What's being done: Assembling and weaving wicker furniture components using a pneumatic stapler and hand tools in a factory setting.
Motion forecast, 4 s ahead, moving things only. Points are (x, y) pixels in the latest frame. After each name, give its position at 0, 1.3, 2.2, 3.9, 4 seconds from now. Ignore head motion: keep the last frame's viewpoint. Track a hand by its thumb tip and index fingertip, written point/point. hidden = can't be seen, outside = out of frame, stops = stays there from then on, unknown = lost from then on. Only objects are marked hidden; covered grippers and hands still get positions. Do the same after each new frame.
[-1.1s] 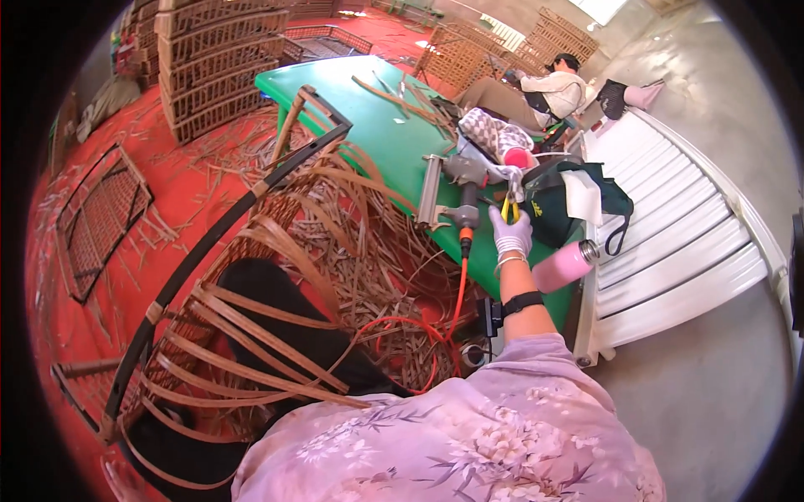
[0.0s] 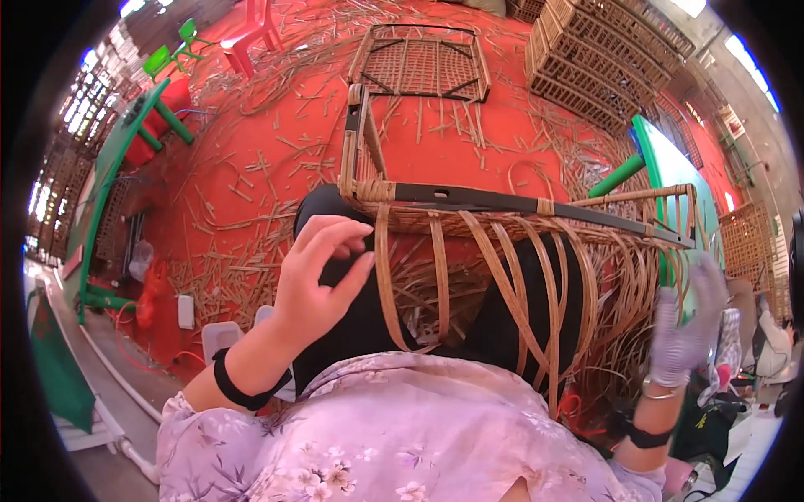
woven wicker basket frame with black metal rim: (502, 216) (500, 219) (473, 214) (439, 206) (437, 205)
left hand: (367, 259)/(368, 235) (394, 186)/(404, 225) (359, 177)/(343, 155) (534, 268)/(536, 230) (530, 266)/(529, 228)
right hand: (673, 287)/(698, 267) (419, 224)/(454, 208) (580, 251)/(600, 248) (601, 325)/(599, 305) (600, 319)/(596, 300)

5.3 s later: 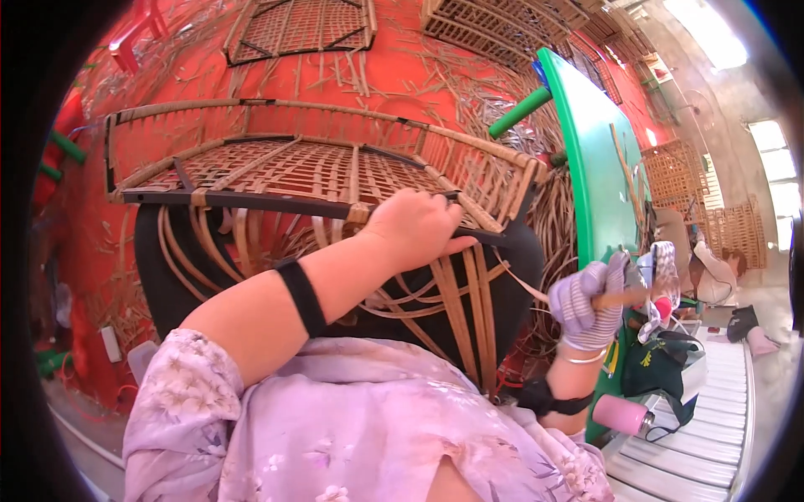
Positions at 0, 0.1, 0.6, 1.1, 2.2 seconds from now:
woven wicker basket frame with black metal rim: (327, 173) (311, 176) (301, 168) (343, 174) (294, 165)
right hand: (621, 256)/(591, 294) (545, 275)/(520, 276) (507, 257)/(502, 240) (551, 226)/(541, 270) (504, 279)/(489, 269)

